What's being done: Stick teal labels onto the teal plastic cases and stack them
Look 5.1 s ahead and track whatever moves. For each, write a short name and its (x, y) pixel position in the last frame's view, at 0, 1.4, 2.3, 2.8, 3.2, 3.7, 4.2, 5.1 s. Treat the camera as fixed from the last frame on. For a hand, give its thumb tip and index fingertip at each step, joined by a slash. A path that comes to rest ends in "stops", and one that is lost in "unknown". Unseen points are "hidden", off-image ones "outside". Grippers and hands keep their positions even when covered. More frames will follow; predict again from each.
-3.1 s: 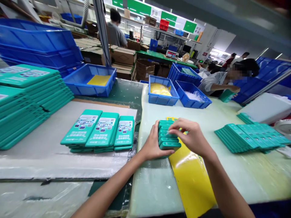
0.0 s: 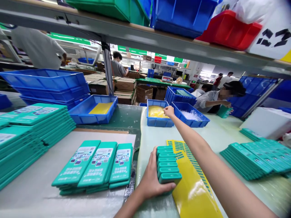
stack of teal plastic cases: (167, 165) (233, 160) stops
stack of teal plastic cases: (121, 165) (121, 165) (121, 165) (121, 165) (129, 160) (131, 152) (109, 159) (119, 159)
yellow backing sheet with teal labels: (193, 187) (193, 187) (201, 191) (198, 179) stops
left hand: (175, 189)/(156, 147) (229, 144)/(225, 148) (159, 186)/(159, 173) (94, 206)/(81, 204) (131, 197)/(122, 184) (92, 215)/(82, 201) (108, 206)/(93, 189) (112, 213)/(106, 193)

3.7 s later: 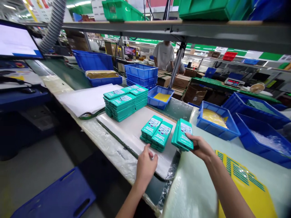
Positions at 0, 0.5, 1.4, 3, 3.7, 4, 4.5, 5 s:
stack of teal plastic cases: (183, 134) (167, 131) (172, 135) (216, 165) (217, 163) stops
yellow backing sheet with teal labels: (248, 194) (248, 194) (248, 194) (248, 194) outside outside outside outside
left hand: (153, 155)/(149, 145) (161, 157)/(154, 142) (162, 163)/(159, 150) (228, 185)/(213, 144) (226, 182)/(213, 144) stops
right hand: (182, 134)/(181, 135) (165, 128)/(165, 134) (175, 131)/(172, 134) (236, 156)/(219, 156) (253, 216)/outside outside (241, 192)/(242, 192) (239, 191)/(240, 192)

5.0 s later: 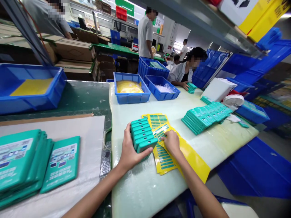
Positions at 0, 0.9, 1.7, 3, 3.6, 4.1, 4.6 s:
yellow backing sheet with teal labels: (184, 153) (182, 154) (183, 151) (184, 155) (184, 155) (184, 154) (178, 156)
small teal label strip: hidden hidden hidden hidden hidden (163, 136) (158, 130)

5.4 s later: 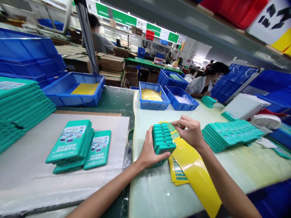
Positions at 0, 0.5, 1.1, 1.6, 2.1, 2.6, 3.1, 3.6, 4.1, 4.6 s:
small teal label strip: (167, 124) (164, 127) (162, 127) (162, 126) (161, 126) (161, 127) (162, 129) hidden hidden hidden
small teal label strip: hidden hidden hidden hidden hidden hidden (186, 128) (176, 121) (165, 130) (163, 130)
left hand: (172, 154)/(154, 125) (173, 160)/(157, 127) stops
right hand: (175, 123)/(172, 126) (171, 125)/(168, 128) (171, 124)/(168, 129) (170, 123)/(166, 127) (170, 123)/(168, 129) (171, 125)/(168, 130) (173, 131)/(169, 131) (175, 121)/(177, 116) (168, 126)/(170, 122) (166, 127)/(168, 126)

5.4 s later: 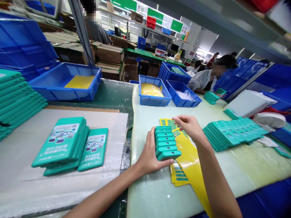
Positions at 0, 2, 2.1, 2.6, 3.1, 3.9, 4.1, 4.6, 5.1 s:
small teal label strip: (171, 121) (184, 124) (176, 130) (164, 132) (162, 131) (162, 132) (163, 131) hidden hidden
right hand: (168, 122)/(171, 125) (186, 125)/(183, 114) (180, 124)/(177, 113) (168, 129)/(168, 121) (165, 130)/(166, 126) (162, 130)/(170, 128) (163, 128)/(164, 128) (183, 130)/(181, 132) (176, 134)/(176, 134)

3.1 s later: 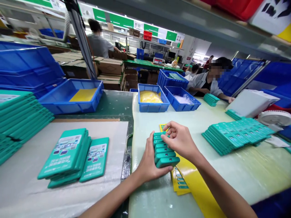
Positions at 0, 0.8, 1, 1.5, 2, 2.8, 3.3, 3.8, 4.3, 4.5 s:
yellow backing sheet with teal labels: (198, 182) (198, 182) (198, 182) (196, 173) (198, 174) (195, 173) (203, 179) stops
small teal label strip: hidden hidden hidden hidden (175, 139) (176, 138) (181, 136) (164, 144) stops
right hand: (162, 137)/(163, 132) (160, 136)/(168, 134) (161, 135)/(162, 134) (183, 135)/(182, 137) (177, 139)/(177, 139) (177, 137)/(181, 139) (182, 135)/(185, 135) (171, 141)/(171, 143) (171, 142)/(170, 145) (171, 143)/(172, 147)

